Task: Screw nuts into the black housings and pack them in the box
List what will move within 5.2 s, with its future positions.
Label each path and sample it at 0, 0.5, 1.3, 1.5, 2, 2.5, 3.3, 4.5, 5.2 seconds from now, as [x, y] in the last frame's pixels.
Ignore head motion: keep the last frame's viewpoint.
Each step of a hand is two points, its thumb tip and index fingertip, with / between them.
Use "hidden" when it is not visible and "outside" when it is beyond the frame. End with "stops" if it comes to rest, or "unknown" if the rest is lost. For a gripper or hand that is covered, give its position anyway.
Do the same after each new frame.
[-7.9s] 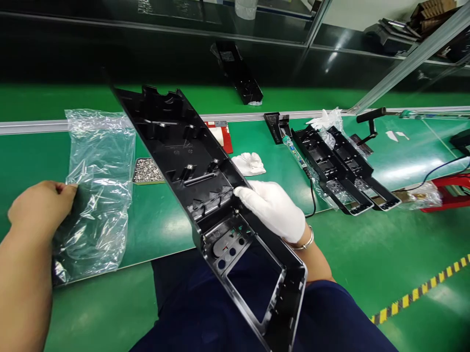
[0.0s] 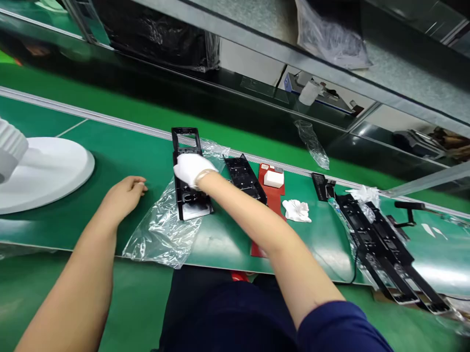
long black plastic housing: [248, 186] [253, 200] [295, 198] [303, 194] [303, 196] [301, 200] [308, 200] [301, 193] [278, 202]
left hand: [139, 185]/[144, 181] [189, 225]/[191, 222] [221, 234]/[218, 236] stops
right hand: [192, 163]/[193, 169] [259, 194]/[263, 196] [294, 203]/[282, 199] [301, 204]/[286, 198] [302, 205]/[288, 209] [298, 204]/[294, 215] [301, 205]/[291, 212] [300, 205]/[289, 197] [281, 204]/[276, 203]

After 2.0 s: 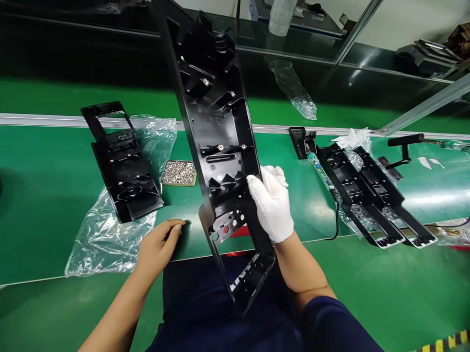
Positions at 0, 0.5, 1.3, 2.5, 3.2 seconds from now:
long black plastic housing: [222, 164] [227, 170] [228, 167] [237, 158] [238, 174]
right hand: [251, 173]/[244, 180] [252, 173]/[253, 186] [252, 173]/[246, 184] [258, 172]/[252, 165] [250, 174]/[248, 173]

